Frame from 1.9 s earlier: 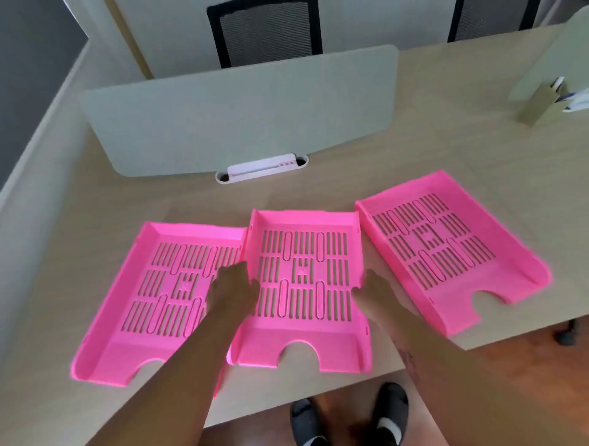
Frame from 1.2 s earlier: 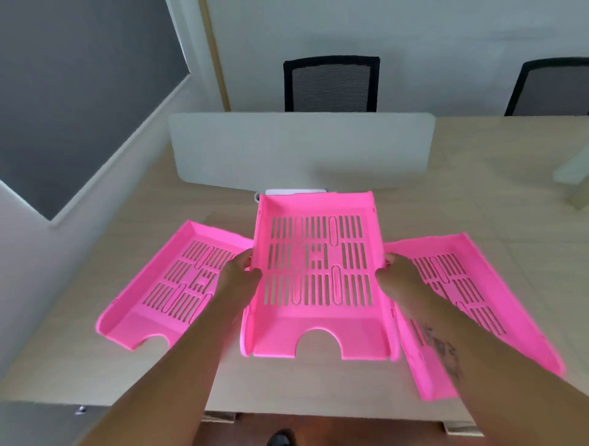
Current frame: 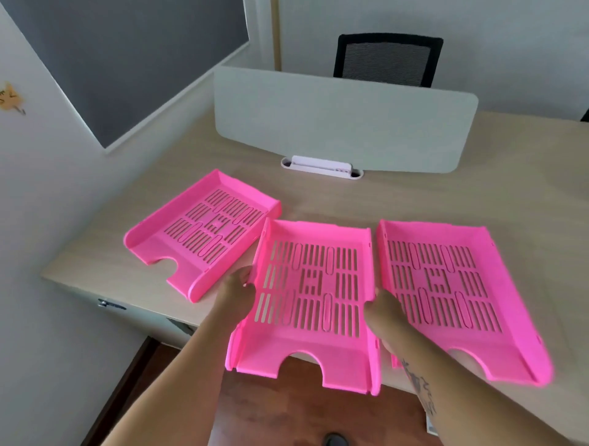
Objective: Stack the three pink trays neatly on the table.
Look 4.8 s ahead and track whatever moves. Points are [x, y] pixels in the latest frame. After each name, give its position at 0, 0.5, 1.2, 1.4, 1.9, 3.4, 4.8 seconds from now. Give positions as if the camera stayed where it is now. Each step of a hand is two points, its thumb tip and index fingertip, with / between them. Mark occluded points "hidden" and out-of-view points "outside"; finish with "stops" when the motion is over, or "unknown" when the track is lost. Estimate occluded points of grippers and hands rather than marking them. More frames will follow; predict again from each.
pink plastic letter tray: [309, 294] [310, 278] [328, 327] stops
pink plastic letter tray: [444, 292] [444, 292] [443, 288] [446, 289] [329, 256] [337, 252] [318, 236]
left hand: [245, 288]/[255, 268] [255, 265]/[263, 247] [394, 298]/[386, 297] [392, 297]/[393, 297] [260, 257]/[262, 264] [278, 268]/[289, 265] [140, 218]/[143, 222]
right hand: [372, 305]/[379, 284] [365, 292]/[374, 267] [518, 322]/[527, 314] [538, 333]/[532, 330] [399, 292]/[398, 289] [394, 301]/[388, 294] [229, 238]/[233, 231]

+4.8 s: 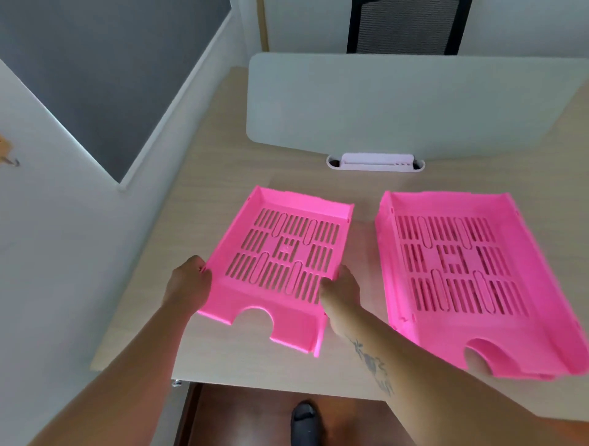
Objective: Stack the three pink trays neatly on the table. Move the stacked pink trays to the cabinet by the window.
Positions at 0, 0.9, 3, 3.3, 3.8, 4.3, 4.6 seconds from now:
pink plastic letter tray: [442, 354] [442, 354] [451, 276] [466, 272] [480, 284] outside hidden
pink plastic letter tray: [457, 269] [457, 269] [511, 260] [533, 257] outside hidden hidden
pink plastic letter tray: [282, 258] [504, 256] [509, 208] [526, 208] outside hidden hidden
left hand: [200, 271]/[205, 276] [427, 290]/[434, 300] [414, 221]/[450, 220] [459, 219]/[475, 228] [509, 286]/[451, 257] unknown
right hand: [329, 282]/[325, 269] outside/[588, 256] outside/[564, 238] outside outside unknown

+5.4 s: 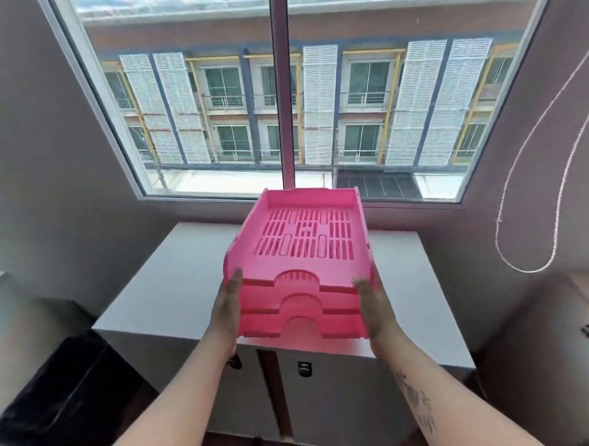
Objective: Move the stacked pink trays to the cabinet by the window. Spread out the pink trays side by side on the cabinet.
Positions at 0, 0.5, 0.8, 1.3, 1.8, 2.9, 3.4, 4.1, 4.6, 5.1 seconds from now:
pink plastic letter tray: [302, 320] [300, 318] [286, 314] [286, 314] [286, 314] [286, 314] [286, 314] [286, 314] [286, 314] [297, 266]
pink plastic letter tray: [302, 296] [297, 296] [289, 289] [289, 289] [289, 289] [289, 289] [292, 233] [413, 274] [403, 277] [398, 272]
pink plastic letter tray: [305, 235] [304, 235] [293, 232] [290, 227] [172, 231] [198, 260] stops
left hand: [239, 263]/[250, 265] [244, 269]/[248, 267] [231, 268]/[231, 265] [216, 240]/[224, 246] [77, 254]/[90, 254] [207, 243]/[200, 235] [243, 249]/[242, 255] [365, 274]/[356, 272] [318, 316]/[309, 298] [322, 312]/[316, 295]
right hand: [353, 272]/[351, 253] [348, 278]/[355, 257] [335, 273]/[341, 250] [345, 245]/[332, 235] [207, 250]/[212, 239] [279, 240]/[290, 228] [361, 251]/[356, 248] [490, 296]/[477, 291] [427, 308]/[429, 283] [389, 321]/[385, 299]

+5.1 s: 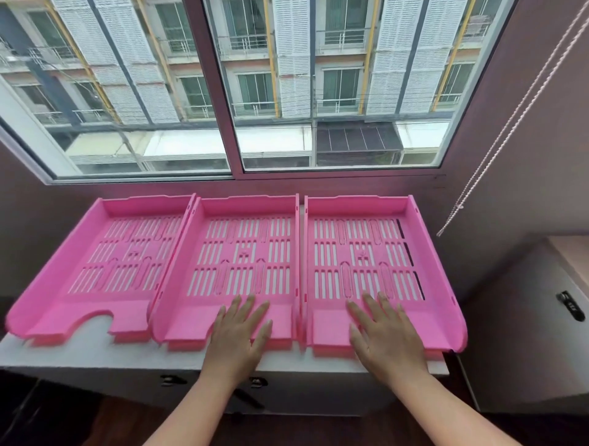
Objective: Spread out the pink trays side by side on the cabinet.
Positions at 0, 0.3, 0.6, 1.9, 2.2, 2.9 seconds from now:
pink plastic letter tray: [242, 263] [244, 249] [245, 246] [221, 247] [214, 244] [211, 247]
pink plastic letter tray: [364, 263] [358, 250] [355, 243] [330, 245] stops
pink plastic letter tray: [125, 262] [125, 262] [125, 262] [121, 253] [120, 248] [105, 251]
left hand: [272, 322]/[268, 296] [280, 318]/[270, 282] [280, 313]/[269, 276] [162, 317]/[166, 285] [163, 314]/[173, 279] [181, 295]/[172, 257]
right hand: [352, 325]/[350, 295] [349, 310]/[347, 282] [348, 298]/[346, 271] [200, 297]/[223, 270] [200, 296]/[218, 267] [290, 292]/[306, 256]

